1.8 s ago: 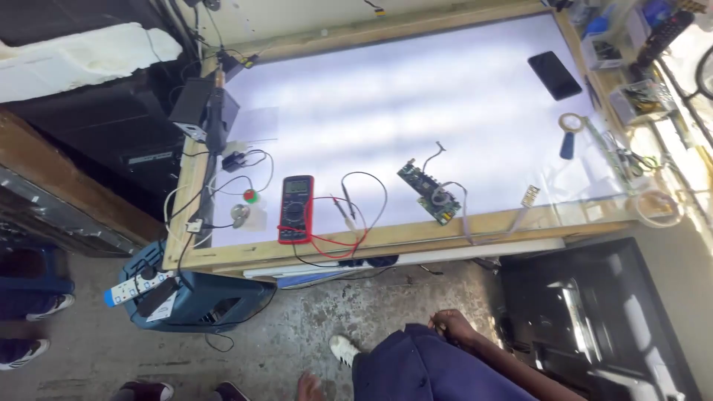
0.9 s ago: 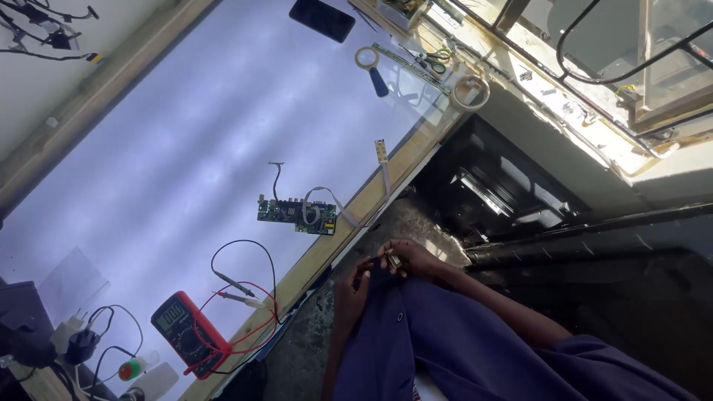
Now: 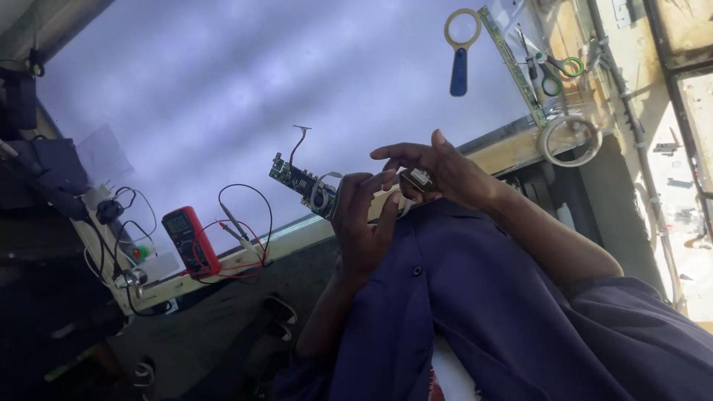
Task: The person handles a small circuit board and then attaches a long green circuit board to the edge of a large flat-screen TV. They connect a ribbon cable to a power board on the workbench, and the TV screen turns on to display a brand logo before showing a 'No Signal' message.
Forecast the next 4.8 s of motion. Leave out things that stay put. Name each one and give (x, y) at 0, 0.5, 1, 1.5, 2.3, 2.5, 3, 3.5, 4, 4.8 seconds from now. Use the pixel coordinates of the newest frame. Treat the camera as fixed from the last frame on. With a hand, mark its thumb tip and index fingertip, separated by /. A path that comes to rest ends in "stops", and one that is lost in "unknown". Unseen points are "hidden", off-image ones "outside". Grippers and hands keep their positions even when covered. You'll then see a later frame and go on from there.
small circuit board with amber flex film: (417, 178) (399, 189) (363, 259) (330, 350) (323, 383) (332, 357) (396, 318) (402, 345) (405, 353) (404, 361)
left hand: (396, 190)/(393, 172) (387, 194)/(388, 199) (339, 286)/(345, 279) (293, 400)/(308, 383) outside (309, 380)/(321, 378) (377, 368)/(369, 356) (394, 361)/(391, 357) (397, 369)/(395, 367) (396, 379)/(389, 370)
right hand: (439, 130)/(373, 157) (397, 155)/(344, 170) (375, 254)/(379, 256) (350, 331)/(365, 326) (348, 360)/(361, 355) (346, 346)/(357, 341) (397, 317)/(399, 314) (402, 332)/(409, 336) (406, 338)/(414, 343) (408, 346)/(415, 350)

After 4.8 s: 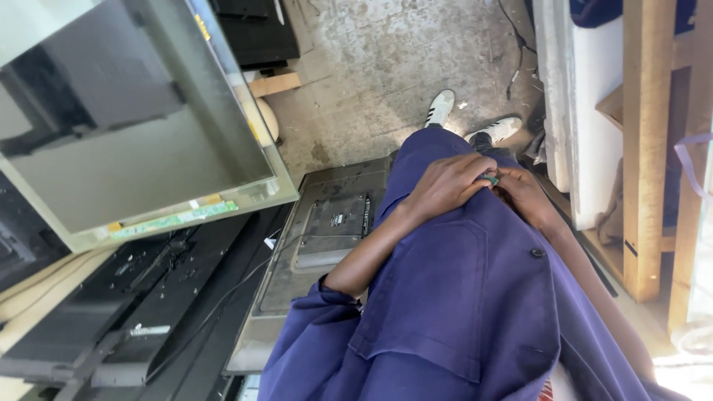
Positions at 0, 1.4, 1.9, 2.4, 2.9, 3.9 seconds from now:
small circuit board with amber flex film: (490, 179) (512, 202) (445, 193) (363, 198) (337, 207) hidden
left hand: (491, 181)/(494, 166) (506, 218)/(503, 210) (436, 206)/(432, 209) (359, 209)/(350, 199) (335, 218)/(330, 210) (167, 255)/(161, 250)
right hand: (490, 176)/(483, 184) (511, 193)/(502, 199) (451, 191)/(442, 187) (369, 207)/(373, 203) (344, 210)/(348, 209) (171, 251)/(169, 246)

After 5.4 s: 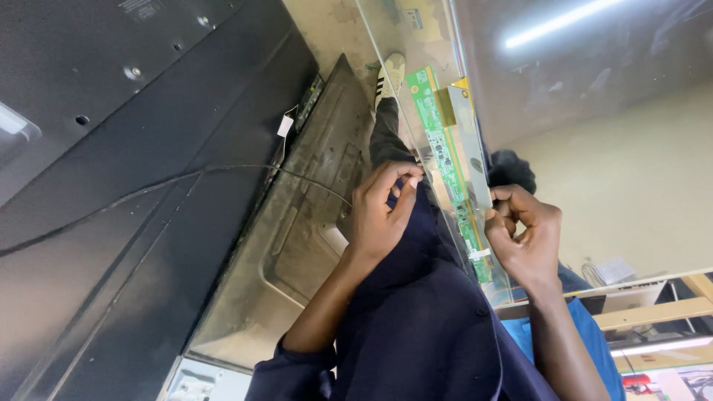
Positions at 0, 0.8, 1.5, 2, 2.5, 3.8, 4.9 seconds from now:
long white strip with oval sticker: (477, 173) (503, 173) (514, 157) (500, 156) stops
left hand: (410, 176)/(421, 170) (420, 182)/(438, 153) (429, 161)/(483, 102) (411, 160)/(470, 95) (411, 156)/(465, 91) (410, 153)/(457, 90) (406, 157)/(456, 92)
right hand: (492, 208)/(484, 202) (517, 194)/(511, 205) (520, 194)/(512, 202) (513, 195)/(506, 198) (516, 199)/(515, 200) (515, 192)/(509, 201) (512, 194)/(508, 196)

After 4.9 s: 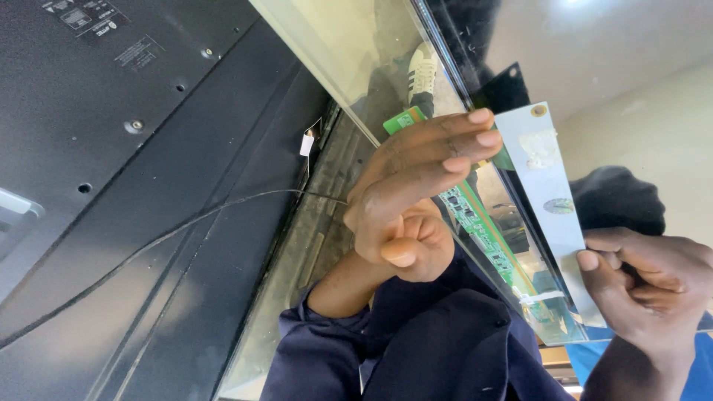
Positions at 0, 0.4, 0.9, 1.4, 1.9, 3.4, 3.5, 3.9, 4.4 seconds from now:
long white strip with oval sticker: (559, 216) (560, 215) (563, 213) (569, 210) (572, 217) (566, 222) (568, 226) (570, 229) (566, 235)
left hand: (391, 262)/(461, 158) (393, 254)/(458, 152) (398, 246)/(454, 152) (396, 240)/(448, 152) (399, 237)/(461, 143) (537, 240)/(596, 243) (435, 213)/(288, 170) (487, 265)/(410, 198) (525, 304)/(506, 261)
right hand: (580, 248)/(575, 246) (580, 248)/(576, 247) (581, 244)/(578, 242) (585, 249)/(568, 238) (588, 248)/(570, 247) (609, 253)/(592, 253) (611, 255)/(588, 261) (600, 255)/(582, 255) (580, 245)/(573, 251)

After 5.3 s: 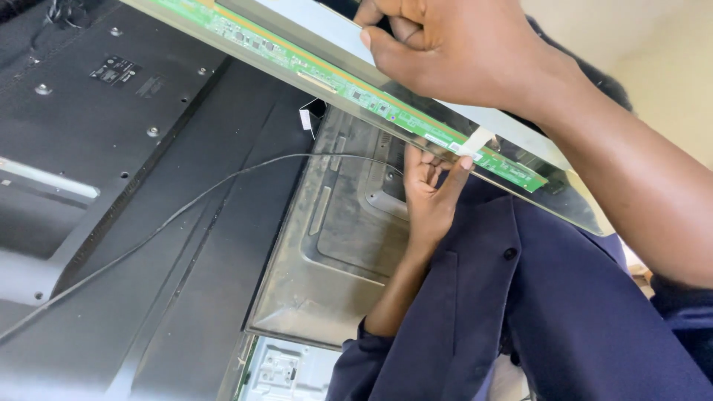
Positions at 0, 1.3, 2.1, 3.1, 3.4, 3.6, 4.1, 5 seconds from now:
left hand: (468, 158)/(445, 134) (469, 156)/(452, 143) (467, 150)/(454, 137) (446, 157)/(394, 138) (466, 156)/(459, 155) (465, 154)/(460, 154) (458, 161)/(452, 158) (447, 183)/(426, 147)
right hand: (370, 39)/(371, 52) (363, 20)/(375, 42) (362, 22)/(377, 44) (362, 20)/(373, 36) (366, 20)/(370, 33) (365, 16)/(380, 36) (356, 19)/(376, 34) (396, 124)/(381, 99)

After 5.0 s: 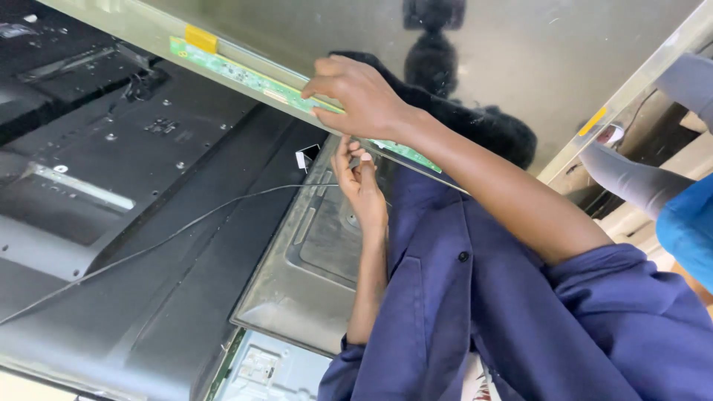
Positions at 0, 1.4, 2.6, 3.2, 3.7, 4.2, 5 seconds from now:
left hand: (363, 156)/(348, 134) (617, 188)/(625, 163) (619, 129)/(624, 96) (618, 114)/(608, 83) outside/(680, 105) outside outside
right hand: (316, 110)/(307, 98) (656, 225)/(645, 215) (672, 244)/(662, 233) (680, 247)/(671, 237) outside outside/(706, 272) outside

